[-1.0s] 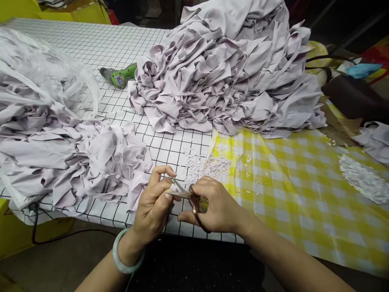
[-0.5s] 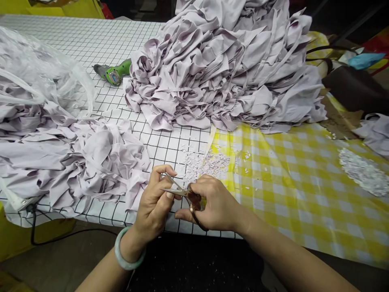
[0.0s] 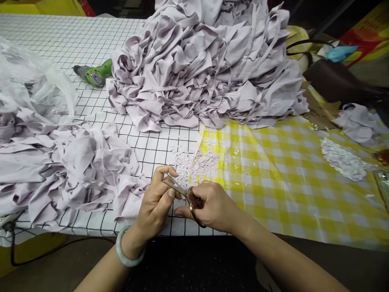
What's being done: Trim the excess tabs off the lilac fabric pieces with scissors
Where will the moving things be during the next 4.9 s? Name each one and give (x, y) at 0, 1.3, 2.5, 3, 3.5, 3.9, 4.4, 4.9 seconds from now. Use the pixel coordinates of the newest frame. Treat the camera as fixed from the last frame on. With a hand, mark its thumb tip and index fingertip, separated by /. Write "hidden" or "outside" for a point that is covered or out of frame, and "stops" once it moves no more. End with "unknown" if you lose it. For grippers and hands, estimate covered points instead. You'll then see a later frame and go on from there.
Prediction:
metal scissors with brown handles: (188, 196) (172, 206) (204, 188) (200, 161) (220, 110) (202, 127) (221, 133) (145, 166)
lilac fabric piece: (131, 199) (138, 253) (153, 161) (153, 161) (167, 83) (169, 60) hidden hidden
left hand: (173, 188)/(180, 201) (123, 254)/(142, 224) (164, 254)/(167, 258) (108, 176)/(109, 182) (154, 61)/(161, 55) (168, 56)/(163, 40) (90, 70)/(101, 72) (121, 192)/(127, 188)
right hand: (174, 210)/(200, 210) (138, 240)/(154, 224) (191, 198)/(197, 183) (191, 163)/(199, 153) (204, 117)/(215, 109) (197, 132)/(202, 122) (207, 143)/(213, 133) (124, 176)/(140, 167)

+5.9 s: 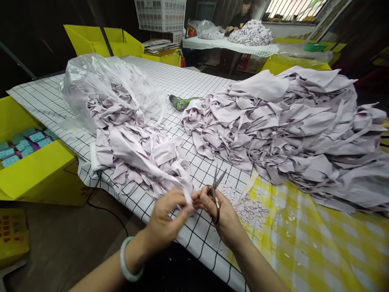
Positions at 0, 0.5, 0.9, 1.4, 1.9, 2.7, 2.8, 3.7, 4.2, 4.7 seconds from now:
metal scissors with brown handles: (213, 189) (211, 208) (196, 204) (226, 173) (212, 173) (243, 224) (244, 225) (241, 225) (254, 232) (263, 238)
lilac fabric piece: (161, 170) (172, 196) (165, 206) (196, 193) (195, 189) (197, 196) (199, 196) (200, 195) (206, 196) (202, 208)
left hand: (187, 205)/(188, 209) (182, 202)/(184, 203) (213, 248)/(226, 255) (188, 199)/(191, 196) (194, 202)/(202, 212) (232, 204)/(234, 222) (233, 204)/(235, 223) (235, 208)/(236, 224) (251, 213)/(247, 228) (215, 219)/(220, 225)
right hand: (198, 197)/(202, 199) (195, 217)/(205, 215) (180, 230)/(180, 210) (205, 187)/(212, 176) (192, 183)/(199, 175) (230, 233)/(246, 238) (232, 233)/(247, 239) (228, 231)/(249, 246) (238, 230)/(260, 257) (244, 238)/(235, 233)

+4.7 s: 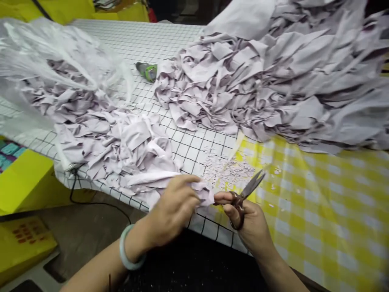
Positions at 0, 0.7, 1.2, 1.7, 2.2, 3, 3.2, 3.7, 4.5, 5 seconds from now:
metal scissors with brown handles: (239, 200) (191, 125) (212, 24) (162, 171) (138, 139) (211, 189) (212, 190) (214, 191) (258, 196) (179, 169)
lilac fabric piece: (176, 185) (153, 155) (169, 131) (151, 164) (129, 171) (169, 153) (171, 154) (174, 154) (182, 157) (144, 189)
left hand: (188, 194)/(194, 198) (128, 118)/(150, 134) (161, 184)/(166, 178) (139, 183)/(146, 191) (110, 171)/(131, 179) (192, 178)/(195, 195) (195, 179)/(198, 194) (199, 181)/(203, 194) (208, 184)/(211, 200) (115, 202)/(125, 179)
right hand: (220, 205)/(214, 200) (159, 143)/(166, 140) (170, 56)/(175, 58) (146, 176)/(149, 168) (120, 169)/(135, 164) (194, 211)/(219, 208) (196, 211)/(221, 208) (197, 209)/(222, 209) (234, 190)/(237, 193) (164, 177)/(174, 176)

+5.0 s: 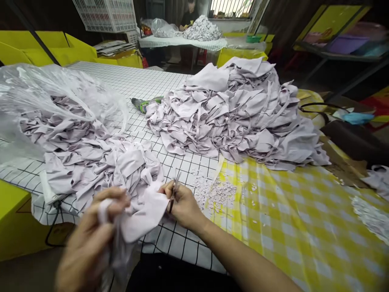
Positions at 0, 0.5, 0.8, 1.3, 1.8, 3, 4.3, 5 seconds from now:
metal scissors with brown handles: (173, 193) (229, 153) (199, 168) (159, 173) (183, 182) (181, 188) (188, 212) (211, 213)
lilac fabric piece: (141, 215) (208, 75) (188, 93) hidden hidden hidden hidden hidden
lilac fabric piece: hidden hidden hidden (151, 198) (159, 198) (170, 198) (176, 213) (155, 196)
left hand: (117, 229)/(126, 205) (208, 97)/(203, 85) (200, 177)/(203, 181) (139, 178)/(140, 165) (153, 171)/(170, 164) (167, 195)/(174, 202) (172, 204)/(178, 216) (204, 200)/(206, 211)
right hand: (160, 201)/(169, 200) (219, 145)/(212, 152) (189, 182)/(194, 186) (156, 182)/(165, 181) (171, 191)/(178, 190) (161, 200)/(170, 196) (174, 233)/(197, 227) (199, 223)/(222, 230)

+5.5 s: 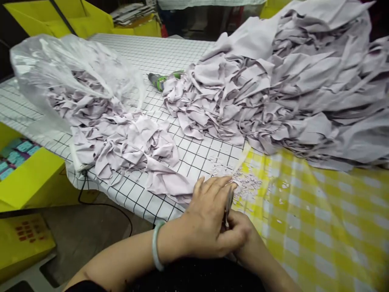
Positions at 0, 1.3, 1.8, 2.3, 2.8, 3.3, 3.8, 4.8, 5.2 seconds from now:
metal scissors with brown handles: (229, 207) (187, 160) (186, 184) (203, 205) (205, 205) (207, 204) (235, 212) (249, 138) (277, 108)
lilac fabric piece: (169, 183) (171, 175) (174, 180) (192, 193) (198, 193) (202, 187) (188, 186) (217, 144) hidden
left hand: (247, 232)/(239, 190) (168, 176)/(178, 185) (168, 170)/(177, 185) (184, 193)/(190, 209) (191, 198)/(198, 213) (198, 203)/(206, 216) (235, 203)/(238, 218) (213, 139)/(218, 114) (271, 106)/(259, 88)
right hand: (213, 222)/(222, 232) (167, 162)/(172, 159) (170, 187)/(174, 188) (188, 228)/(213, 223) (200, 217)/(218, 222) (207, 214)/(222, 223) (230, 213)/(247, 232) (229, 140)/(233, 133) (257, 109)/(261, 110)

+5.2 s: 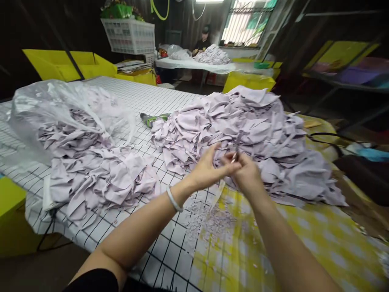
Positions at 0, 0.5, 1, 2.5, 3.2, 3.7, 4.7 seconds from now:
metal scissors with brown handles: (235, 156) (179, 195) (167, 206) (160, 198) (156, 243) (189, 246) (191, 244)
lilac fabric piece: hidden hidden (121, 179) (119, 210) (130, 233) (137, 224) (142, 222)
left hand: (229, 156)/(222, 141) (136, 184)/(146, 176) (119, 156)/(116, 159) (126, 237)/(134, 248) unknown
right hand: (222, 155)/(226, 156) (167, 199)/(182, 202) (154, 209)/(164, 204) (146, 206)/(153, 203) (136, 257)/(149, 240) (171, 264)/(194, 268) (177, 257)/(200, 269)

